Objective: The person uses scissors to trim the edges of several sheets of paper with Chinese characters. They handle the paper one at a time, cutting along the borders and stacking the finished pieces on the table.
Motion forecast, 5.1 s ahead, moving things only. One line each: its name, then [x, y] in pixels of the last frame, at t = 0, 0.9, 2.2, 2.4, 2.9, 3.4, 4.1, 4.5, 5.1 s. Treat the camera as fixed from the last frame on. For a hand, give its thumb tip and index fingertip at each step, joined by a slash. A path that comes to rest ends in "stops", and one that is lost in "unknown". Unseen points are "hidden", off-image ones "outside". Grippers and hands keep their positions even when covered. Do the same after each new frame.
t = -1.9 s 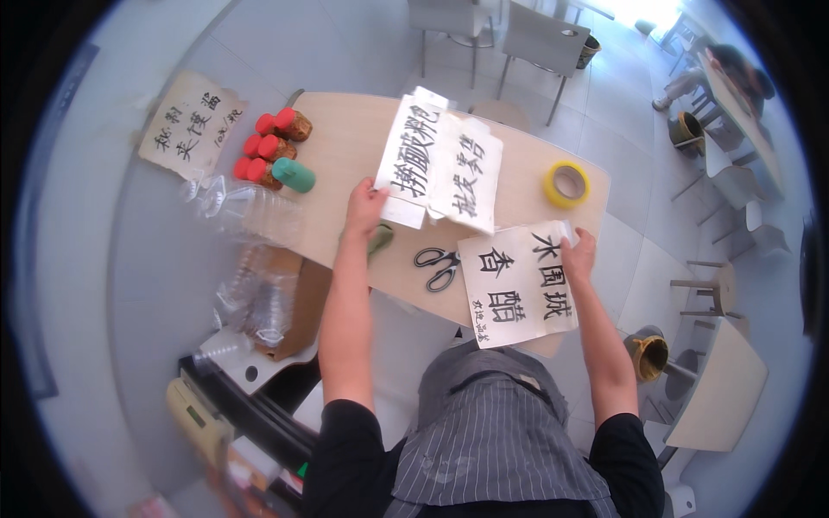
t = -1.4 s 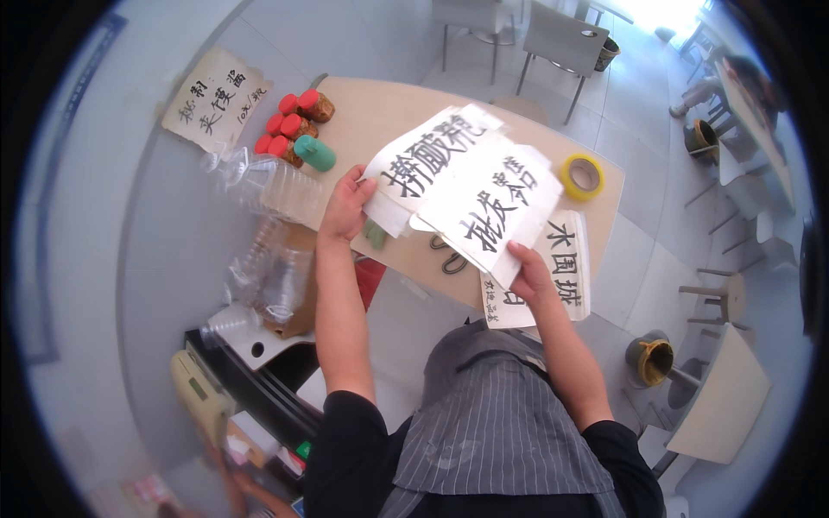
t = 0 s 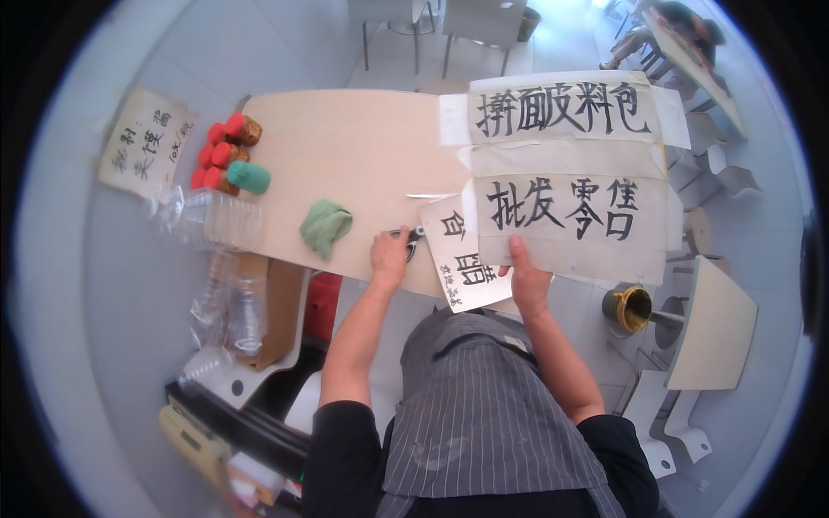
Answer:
handwritten sign reading 擀面皮料包 批发零售: [567, 171] [632, 179] [633, 172] [631, 169] [628, 168] [616, 165] [603, 163] [598, 164] [582, 168]
black-handled scissors: [414, 237] [465, 248] [475, 234] [474, 230] [480, 218] [479, 208] [478, 199] [476, 197] [480, 223]
left hand: [400, 246]/[403, 232] [470, 281]/[455, 252] [464, 273]/[459, 263] [466, 271]/[462, 259] [481, 255]/[468, 247] [490, 238]/[471, 234] [488, 244]/[466, 224] [483, 228]/[467, 216] [473, 214]/[469, 207]
right hand: [514, 239]/[516, 233] [519, 233]/[515, 229] [524, 237]/[529, 222] [524, 237]/[527, 224] [523, 231]/[523, 222] [518, 233]/[522, 220] [516, 233]/[512, 225] [515, 234]/[511, 226] [504, 244]/[504, 232]

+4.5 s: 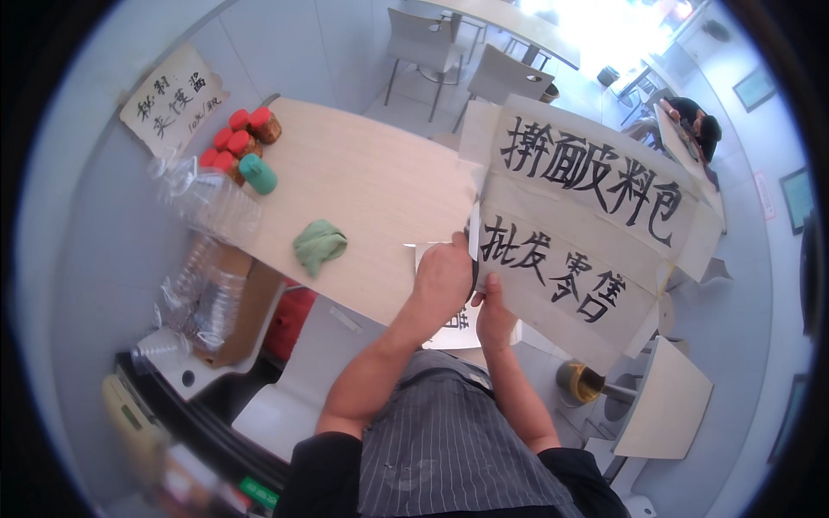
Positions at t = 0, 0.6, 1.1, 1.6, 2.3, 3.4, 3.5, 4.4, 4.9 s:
handwritten sign reading 擀面皮料包 批发零售: [574, 225] [560, 229] [488, 198] [472, 245] [471, 256] [469, 253] [469, 253] [471, 257] [476, 258]
black-handled scissors: [470, 236] [468, 259] [426, 227] [412, 213] [423, 213] [431, 198] [430, 199] [424, 204] [425, 210]
left hand: [470, 263]/[458, 251] [464, 251]/[461, 244] [397, 247]/[405, 218] [379, 229]/[391, 197] [400, 219]/[413, 186] [404, 209]/[411, 179] [402, 211]/[408, 181] [393, 211]/[400, 185] [397, 216]/[406, 189]
right hand: [495, 273]/[493, 267] [483, 283]/[483, 274] [533, 251]/[571, 202] [504, 204]/[501, 200] [503, 208]/[501, 211] [500, 208]/[500, 208] [500, 209]/[499, 209] [508, 205]/[504, 203] [506, 205]/[503, 202]

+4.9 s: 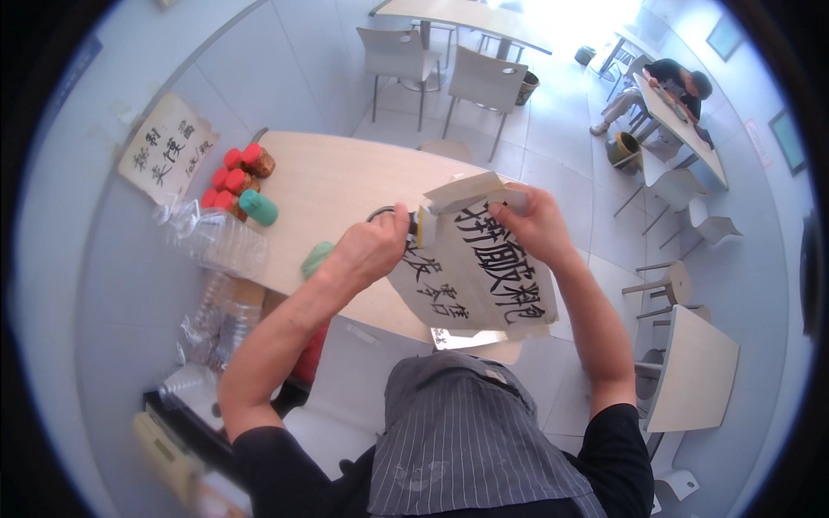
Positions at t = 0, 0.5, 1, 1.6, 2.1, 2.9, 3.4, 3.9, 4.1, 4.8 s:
handwritten sign reading 擀面皮料包 批发零售: [471, 263] [470, 265] [467, 271] [464, 278] [462, 277] [478, 265] [479, 263] [467, 300] [469, 300] [534, 234]
black-handled scissors: [417, 223] [425, 217] [425, 221] [429, 229] [429, 232] [355, 234] [391, 239] [384, 265] [383, 267] [386, 282]
yellow and white paper scrap: hidden hidden hidden hidden hidden [362, 215] [395, 181] [389, 236] [388, 228] [389, 201]
left hand: [391, 232]/[396, 205] [402, 230]/[405, 205] [415, 229]/[418, 205] [421, 230]/[426, 205] [421, 233]/[425, 223] [345, 238]/[344, 237] [406, 252]/[399, 234] [398, 274]/[394, 269] [393, 274]/[389, 272] [378, 294]/[379, 281]
right hand: [493, 206]/[490, 204] [491, 211]/[490, 210] [486, 217]/[485, 211] [476, 219]/[477, 214] [470, 217]/[473, 211] [519, 213]/[519, 211] [556, 222]/[549, 219] [500, 337]/[492, 320] [495, 352]/[491, 332] [515, 293]/[521, 273]

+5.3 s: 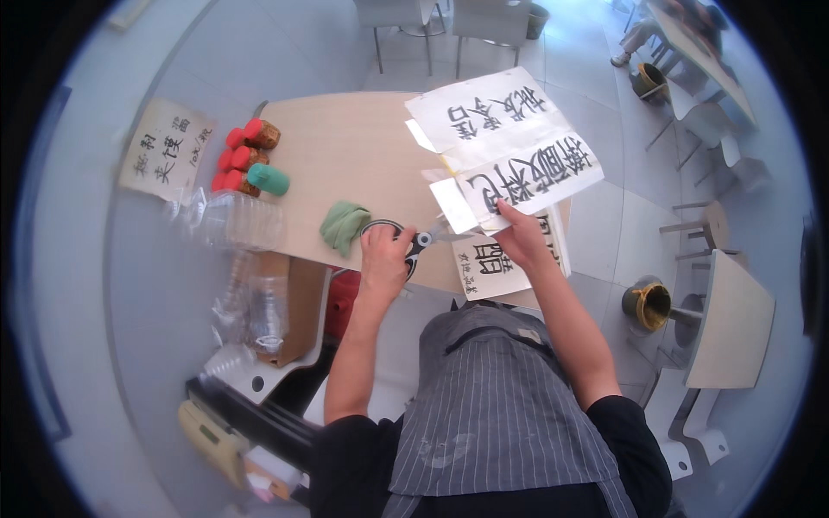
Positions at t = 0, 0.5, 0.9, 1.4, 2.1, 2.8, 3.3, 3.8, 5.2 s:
handwritten sign reading 擀面皮料包 批发零售: [508, 145] [492, 115] [494, 123] [547, 80] [543, 81] [535, 80] [523, 87] [521, 94] [510, 115]
black-handled scissors: [422, 240] [384, 255] [408, 264] [435, 214] [442, 204] [435, 203] [434, 203] [434, 204] [439, 239]
left hand: [402, 254]/[413, 233] [370, 272]/[375, 249] [420, 280]/[407, 267] [452, 237]/[431, 219] [453, 233]/[438, 226] [439, 235]/[432, 224] [444, 235]/[431, 228] [446, 235]/[433, 230] [438, 232]/[433, 238]
right hand: [499, 203]/[494, 189] [462, 182]/[468, 162] [456, 175]/[463, 159] [470, 158]/[469, 154] [470, 160]/[472, 153] [463, 167]/[468, 158] [463, 170]/[466, 166] [464, 176]/[469, 170] [466, 206]/[469, 196]

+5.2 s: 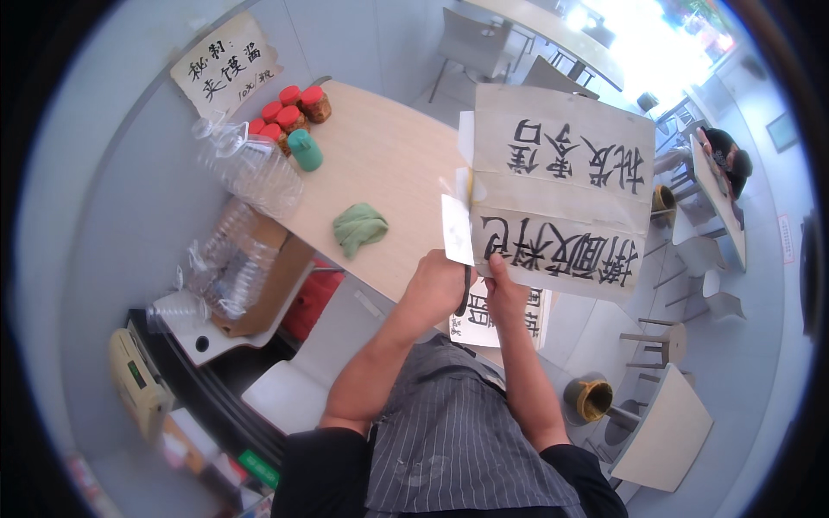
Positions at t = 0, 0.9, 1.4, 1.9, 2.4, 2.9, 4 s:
handwritten sign reading 擀面皮料包 批发零售: [561, 197] [558, 202] [550, 203] [481, 247] [487, 251] [496, 257] [502, 268]
black-handled scissors: [466, 275] [458, 219] [459, 215] [434, 241] [440, 222] [457, 208] [462, 216]
white taped paper scrap: [456, 229] [424, 214] [426, 210] [413, 227] [425, 202] [443, 178] [447, 184]
left hand: [468, 268]/[460, 272] [463, 250]/[446, 245] [461, 248]/[447, 241] [415, 256]/[417, 244] [413, 231]/[425, 212] [425, 216]/[440, 192] [436, 217]/[448, 195]
right hand: [495, 256]/[498, 248] [491, 263]/[497, 256] [487, 270]/[487, 261] [433, 323]/[425, 319] [521, 229]/[523, 216] [535, 227]/[539, 224] [542, 233]/[545, 228]

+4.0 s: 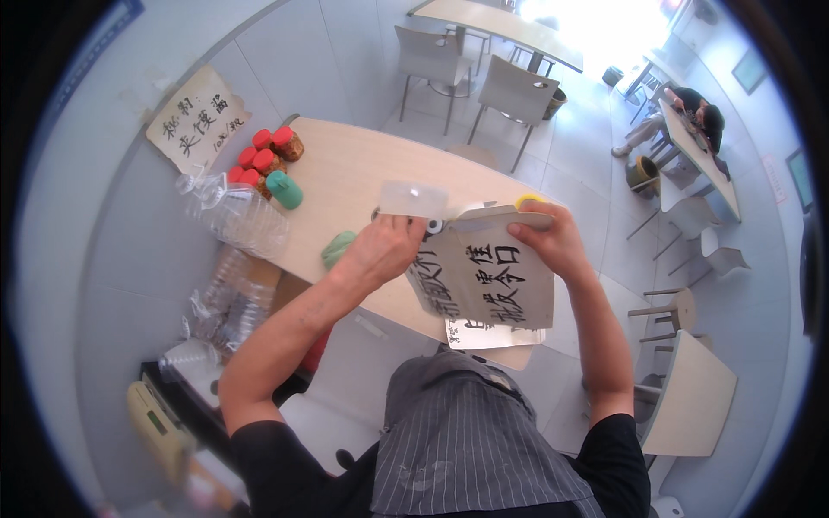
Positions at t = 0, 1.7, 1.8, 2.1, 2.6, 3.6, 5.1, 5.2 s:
handwritten sign reading 擀面皮料包 批发零售: [479, 269] [460, 271] [460, 270] [462, 277] [481, 280] [489, 297] [482, 294] [482, 295]
black-handled scissors: [433, 227] [447, 214] [446, 213] [446, 216] [424, 218] [390, 273] [377, 298] [377, 298]
yellow and white paper scrap: hidden hidden hidden hidden hidden [418, 256] [401, 250] [396, 244]
white taped paper scrap: [413, 199] [439, 190] [439, 190] [438, 195] [410, 206] [388, 244] [386, 258] [385, 253]
left hand: [408, 233]/[415, 210] [430, 222]/[436, 207] [430, 222]/[436, 206] [434, 228]/[438, 214] [411, 230]/[412, 221] [378, 288]/[383, 268] [384, 260]/[380, 258] [381, 256]/[380, 256]
right hand: [512, 228]/[515, 223] [489, 223]/[495, 211] [489, 222]/[496, 210] [484, 225]/[487, 217] [510, 234]/[514, 228] [548, 282]/[543, 278] [531, 312]/[538, 303] [531, 311]/[538, 303]

